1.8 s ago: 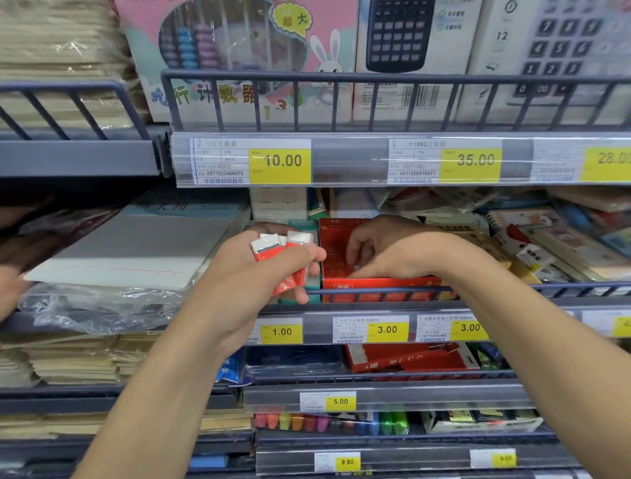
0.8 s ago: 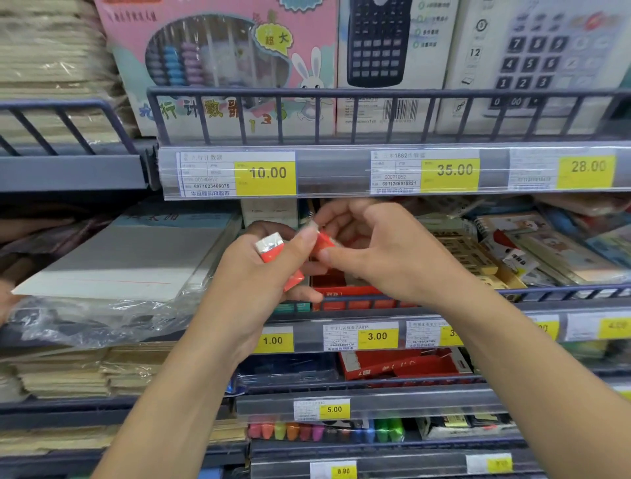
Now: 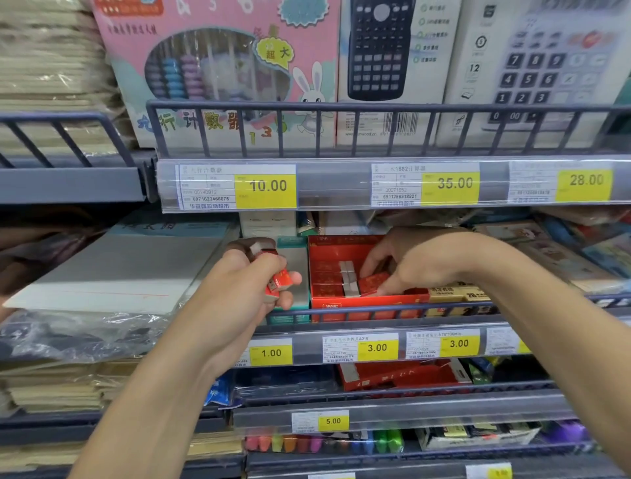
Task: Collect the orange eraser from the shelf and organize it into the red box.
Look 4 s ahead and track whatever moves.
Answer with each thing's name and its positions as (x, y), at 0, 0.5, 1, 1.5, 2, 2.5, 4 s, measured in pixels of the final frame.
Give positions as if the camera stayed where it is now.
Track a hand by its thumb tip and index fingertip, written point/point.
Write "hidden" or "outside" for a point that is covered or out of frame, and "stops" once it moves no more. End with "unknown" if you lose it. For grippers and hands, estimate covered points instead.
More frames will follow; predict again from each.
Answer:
orange eraser: (280, 279) (296, 266) (328, 269) (344, 284) (333, 294) (330, 290) (330, 290)
orange eraser: hidden (269, 263) (291, 264) (265, 252) (266, 254) (282, 266) (376, 290)
left hand: (281, 258)/(280, 262) (298, 250)/(308, 257) (335, 245)/(325, 259) (291, 245)/(291, 249) (295, 250)/(298, 252) (289, 256)/(304, 240) (341, 309)/(337, 302)
right hand: (370, 292)/(359, 274) (369, 295)/(364, 281) (343, 263)/(323, 238) (349, 279)/(343, 276) (328, 294)/(340, 290) (321, 282)/(332, 281) (368, 296)/(375, 292)

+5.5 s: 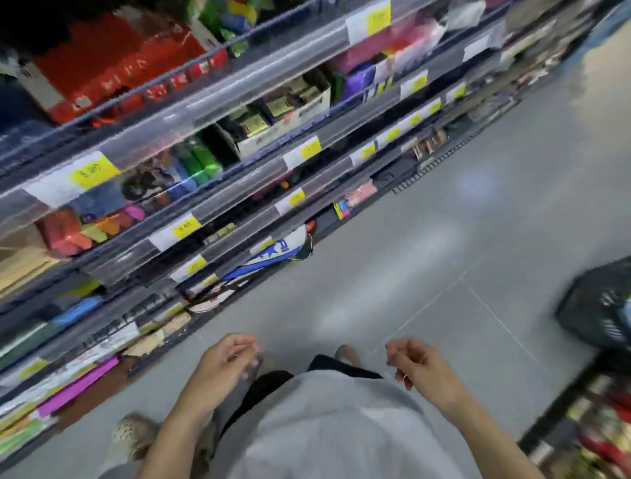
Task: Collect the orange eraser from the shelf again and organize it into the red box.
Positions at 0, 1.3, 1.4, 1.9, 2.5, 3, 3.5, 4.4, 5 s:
left hand: (254, 348)/(257, 345) (474, 112)/(477, 110) (490, 99)/(490, 99) outside outside outside outside outside outside
right hand: (392, 356)/(387, 354) (578, 160)/(575, 155) (588, 137)/(584, 134) outside outside outside outside outside outside

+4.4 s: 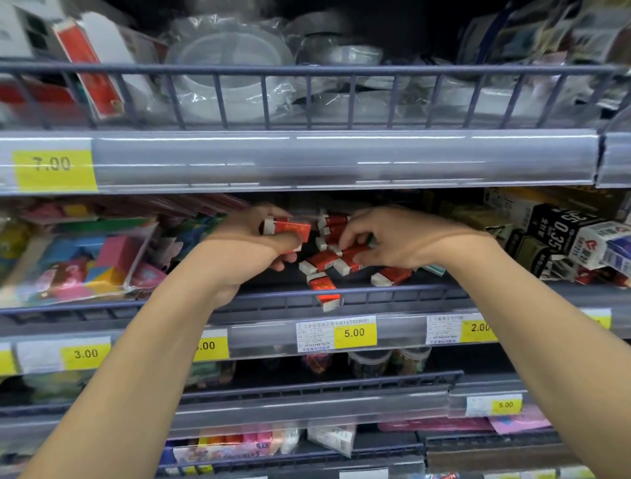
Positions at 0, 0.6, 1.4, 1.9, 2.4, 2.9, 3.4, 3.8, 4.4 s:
orange eraser: (287, 229) (282, 223) (264, 219) (253, 217) (255, 215) (235, 208) (212, 211) (133, 370) outside
orange eraser: (350, 261) (333, 227) (270, 250) (271, 239) (272, 249) (262, 247) (233, 251) (146, 422) hidden
orange eraser: (318, 262) (318, 262) (317, 262) (306, 229) (282, 224) (265, 227) (247, 233) (173, 391) outside
orange eraser: (324, 290) (324, 290) (324, 290) (324, 290) (324, 290) (326, 291) (308, 238) (273, 383) outside
left hand: (299, 234)/(297, 223) (298, 232)/(307, 216) (279, 231)/(284, 226) (276, 215)/(282, 213) (294, 215)/(290, 213) (276, 225)/(270, 214) (257, 217)/(251, 207) (181, 374)/(174, 353) outside
right hand: (352, 257)/(338, 250) (325, 241)/(320, 220) (324, 259)/(304, 249) (303, 238)/(303, 223) (283, 240)/(287, 218) (303, 282)/(308, 273) (299, 231)/(302, 213) (267, 371)/(262, 353) outside

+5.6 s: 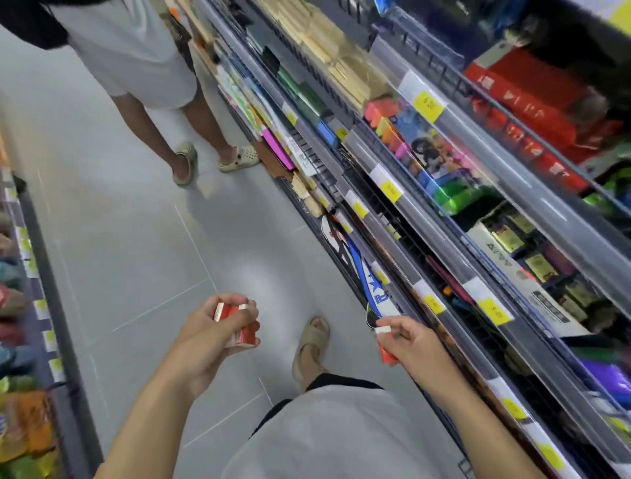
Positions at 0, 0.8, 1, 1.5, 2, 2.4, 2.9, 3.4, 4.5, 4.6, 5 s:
orange eraser: (225, 312) outside outside outside outside outside outside outside outside outside outside
orange eraser: (247, 327) outside outside outside outside outside outside outside outside hidden hidden
orange eraser: (387, 345) (397, 60) outside outside outside outside hidden hidden hidden hidden hidden
left hand: (256, 311)/(250, 303) outside outside outside outside outside outside outside outside outside outside
right hand: (379, 335)/(375, 327) (381, 80)/(391, 54) outside outside outside outside outside outside outside outside outside

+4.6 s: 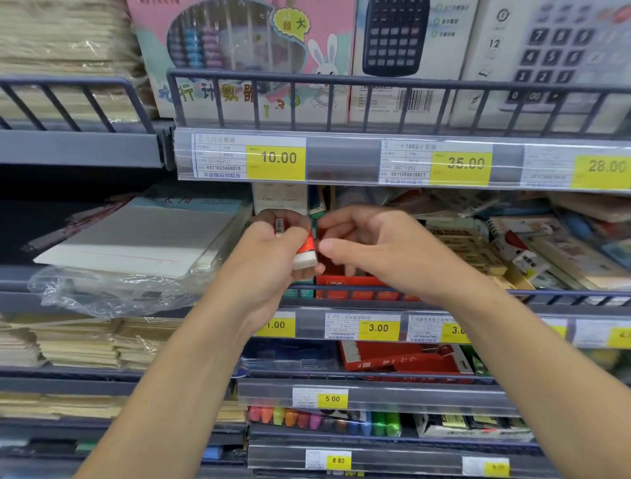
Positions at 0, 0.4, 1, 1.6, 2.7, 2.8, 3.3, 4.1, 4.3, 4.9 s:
orange eraser: (280, 226) (291, 233) (268, 229) (265, 232) (276, 223) (277, 223) (303, 227) (332, 230) (350, 223) (336, 267)
orange eraser: (305, 253) (323, 239) (345, 228) (333, 258) (336, 251) (336, 251) (336, 251) hidden hidden hidden
orange eraser: hidden hidden (290, 243) (290, 237) (376, 219) (379, 235) (372, 257) (376, 262) (377, 264) hidden
left hand: (307, 228)/(314, 233) (318, 213)/(318, 236) (296, 241)/(297, 237) (299, 240)/(301, 234) (275, 231)/(284, 238) (281, 233)/(289, 233) (302, 230)/(313, 234) (331, 229)/(322, 228) (327, 246)/(312, 245) (333, 287)/(333, 273)
right hand: (320, 248)/(317, 231) (327, 244)/(323, 221) (350, 233)/(343, 221) (338, 258)/(331, 250) (368, 228)/(369, 216) (375, 244)/(367, 231) (366, 262)/(363, 252) (329, 241)/(323, 211) (347, 236)/(346, 215) (336, 273)/(330, 266)

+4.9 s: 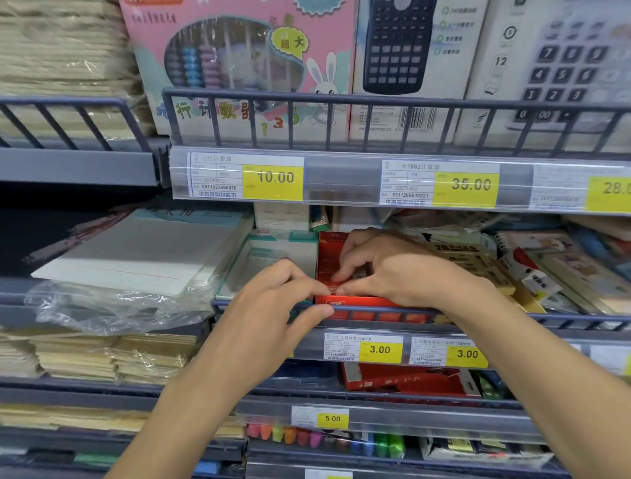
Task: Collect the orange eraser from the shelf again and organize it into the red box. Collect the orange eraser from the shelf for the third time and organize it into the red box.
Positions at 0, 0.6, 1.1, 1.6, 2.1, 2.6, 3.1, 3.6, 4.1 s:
left hand: (332, 308)/(333, 292) (298, 304)/(309, 292) outside outside outside outside outside outside outside
right hand: (336, 290)/(331, 283) (367, 298)/(356, 281) outside outside outside outside outside outside outside

